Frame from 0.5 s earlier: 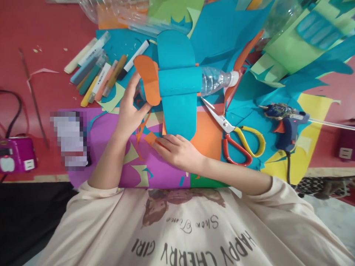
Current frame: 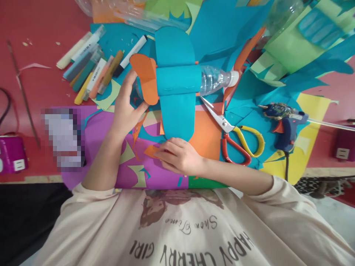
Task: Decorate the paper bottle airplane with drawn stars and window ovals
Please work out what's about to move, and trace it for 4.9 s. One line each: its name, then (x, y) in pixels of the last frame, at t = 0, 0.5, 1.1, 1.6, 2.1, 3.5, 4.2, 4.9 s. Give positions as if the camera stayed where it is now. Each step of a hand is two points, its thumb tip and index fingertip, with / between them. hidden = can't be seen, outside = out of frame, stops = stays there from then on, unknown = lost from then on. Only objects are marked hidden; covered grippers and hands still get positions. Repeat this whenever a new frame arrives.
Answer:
paper and bottle airplane: (180, 80) (179, 82) (177, 82) (178, 85) (176, 86) (176, 84) stops
orange paper strip: (155, 153) (155, 151) (189, 91) (191, 72) (183, 71) (178, 87) (180, 86) (180, 85)
left hand: (152, 102)/(139, 69) (153, 105)/(142, 72) (149, 106)/(140, 74) (148, 113)/(153, 102) (149, 107)/(153, 95) (156, 109)/(166, 92) (157, 110)/(166, 90) (164, 118)/(169, 90)
right hand: (159, 158)/(154, 156) (165, 153)/(156, 155) (201, 88)/(201, 75) (194, 70)/(204, 69) (199, 69)/(196, 68) (187, 81)/(183, 83) (198, 79)/(194, 76) (183, 83)/(185, 63)

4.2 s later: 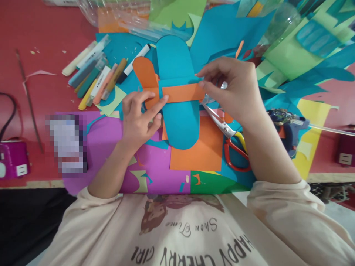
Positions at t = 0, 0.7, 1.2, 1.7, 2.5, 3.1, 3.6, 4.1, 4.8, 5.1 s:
paper and bottle airplane: (180, 90) (180, 89) (180, 89) (181, 89) (181, 90) (181, 90) (180, 89) (181, 89) (183, 88) (183, 106)
orange paper strip: (183, 93) (182, 92) (182, 92) (182, 92) (183, 93) (183, 93) (183, 92) (184, 92) (188, 84) (187, 108)
left hand: (160, 116)/(169, 97) (167, 124)/(172, 97) (173, 124)/(173, 96) (171, 122)/(172, 95) (165, 118)/(170, 99) (165, 119)/(169, 99) (166, 119)/(171, 98) (165, 118)/(169, 96) (164, 126)/(167, 96) (178, 138)/(178, 111)
right hand: (200, 86)/(196, 84) (186, 90)/(188, 71) (179, 92)/(183, 70) (183, 91)/(184, 68) (192, 92)/(185, 69) (197, 93)/(186, 70) (197, 90)/(185, 70) (206, 88)/(192, 70) unknown

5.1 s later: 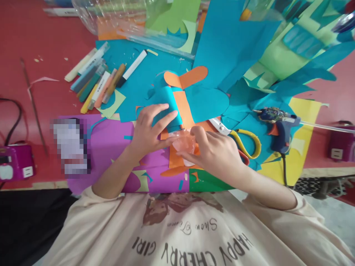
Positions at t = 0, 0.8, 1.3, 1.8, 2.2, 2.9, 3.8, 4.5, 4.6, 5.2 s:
paper and bottle airplane: (179, 108) (173, 111) (172, 110) (170, 109) (170, 110) (170, 109) (170, 109) (169, 111) (169, 112) (171, 109)
orange paper strip: (184, 109) (174, 111) (173, 109) stops
left hand: (175, 138)/(175, 113) (173, 139)/(171, 121) (173, 141)/(172, 125) (173, 139)/(176, 127) (172, 139)/(175, 129) (172, 141)/(171, 129) (171, 142)/(170, 130) (169, 145)/(170, 132) (169, 145)/(169, 133) (173, 137)/(175, 121)
right hand: (177, 146)/(190, 140) (176, 136)/(173, 124) (175, 129)/(175, 126) (174, 122)/(176, 123) (174, 122)/(175, 123) (174, 122)/(175, 122) (172, 123)/(178, 117) (177, 123)/(172, 117) (176, 123)/(170, 116) (175, 145)/(180, 111)

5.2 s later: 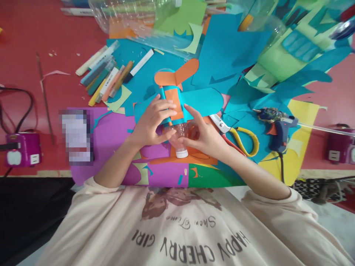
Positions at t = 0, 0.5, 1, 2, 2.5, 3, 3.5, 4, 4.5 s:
paper and bottle airplane: (175, 105) (184, 108) (187, 108) (185, 108) stops
orange paper strip: (174, 103) (186, 109) (188, 117) (182, 113) stops
red and yellow scissors: (225, 128) (225, 128) (226, 129) (251, 134) (243, 128) (236, 126) (234, 125) (232, 127) (231, 127)
left hand: (175, 131)/(177, 116) (185, 115)/(182, 122) (200, 120)/(184, 121) (194, 117)/(177, 115) (196, 117)/(176, 117) (187, 115)/(174, 118) (184, 114)/(174, 119) stops
right hand: (177, 140)/(182, 108) (196, 140)/(201, 119) (230, 146)/(227, 125) (248, 143)/(256, 133) (238, 134)/(245, 123) (236, 132)/(243, 121) (238, 128)/(245, 121) (229, 135)/(240, 123) (233, 130)/(240, 124)

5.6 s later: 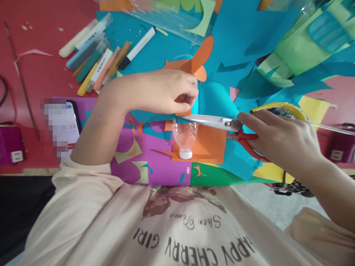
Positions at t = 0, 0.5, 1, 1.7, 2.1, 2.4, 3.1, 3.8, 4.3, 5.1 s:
paper and bottle airplane: (187, 102) (187, 102) (187, 101) (186, 100) (181, 99) (181, 90) (178, 92) (179, 94) (185, 85) (192, 71)
orange paper strip: (183, 108) (184, 108) (183, 102) (180, 100) (176, 105) (178, 92) (176, 95) (176, 97) (182, 90) (191, 81)
red and yellow scissors: (232, 125) (229, 124) (230, 127) (251, 138) (254, 136) stops
left hand: (190, 110)/(178, 115) (194, 110)/(180, 115) (184, 85)/(174, 92) (180, 92)/(181, 60) (162, 95)/(144, 73) (156, 98)/(127, 58) (190, 120)/(199, 103) (191, 122)/(202, 106) (195, 123)/(206, 105) (117, 74)/(103, 77)
right hand: (235, 128)/(241, 122) (231, 128)/(239, 121) (236, 129)/(239, 125) (245, 154)/(252, 141) (252, 134)/(252, 128) (210, 113)/(206, 95) (198, 91)/(188, 91) (196, 92)/(188, 95) (209, 100)/(207, 72) (221, 120)/(220, 100)

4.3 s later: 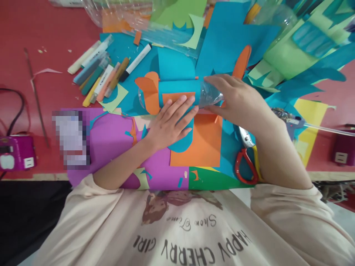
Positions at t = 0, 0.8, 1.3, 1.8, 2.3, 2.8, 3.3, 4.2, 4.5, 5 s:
paper and bottle airplane: (180, 93) (185, 82) (185, 82) (185, 82) (185, 82) (185, 82) (185, 82) (186, 85) (186, 91) (186, 91)
orange paper strip: (177, 98) (184, 90) (184, 90) (184, 90) (184, 90) (184, 90) (184, 90) (185, 94) (185, 102) (185, 101)
red and yellow scissors: (247, 140) (247, 140) (247, 140) (247, 140) (247, 140) (247, 140) (243, 143) (244, 128) stops
ochre brown marker: (118, 76) (120, 74) (204, 122) (203, 133) (223, 116) (239, 146) (256, 159) (298, 143) (282, 141) (200, 120)
left hand: (191, 129)/(201, 111) (119, 85)/(106, 89) (175, 126)/(183, 118) (190, 137)/(187, 135) (149, 109)/(156, 106) (188, 142)/(194, 132) (187, 142)/(193, 132) (189, 145)/(194, 135) (188, 150)/(194, 140) (189, 149)/(192, 145)
right hand: (204, 106)/(200, 81) (216, 125)/(212, 106) (186, 140)/(182, 126) (190, 134)/(183, 129) (211, 106)/(208, 115) (221, 151)/(219, 140) (233, 157)/(243, 150) (275, 137)/(281, 133) (267, 134)/(257, 130) (182, 119)/(184, 121)

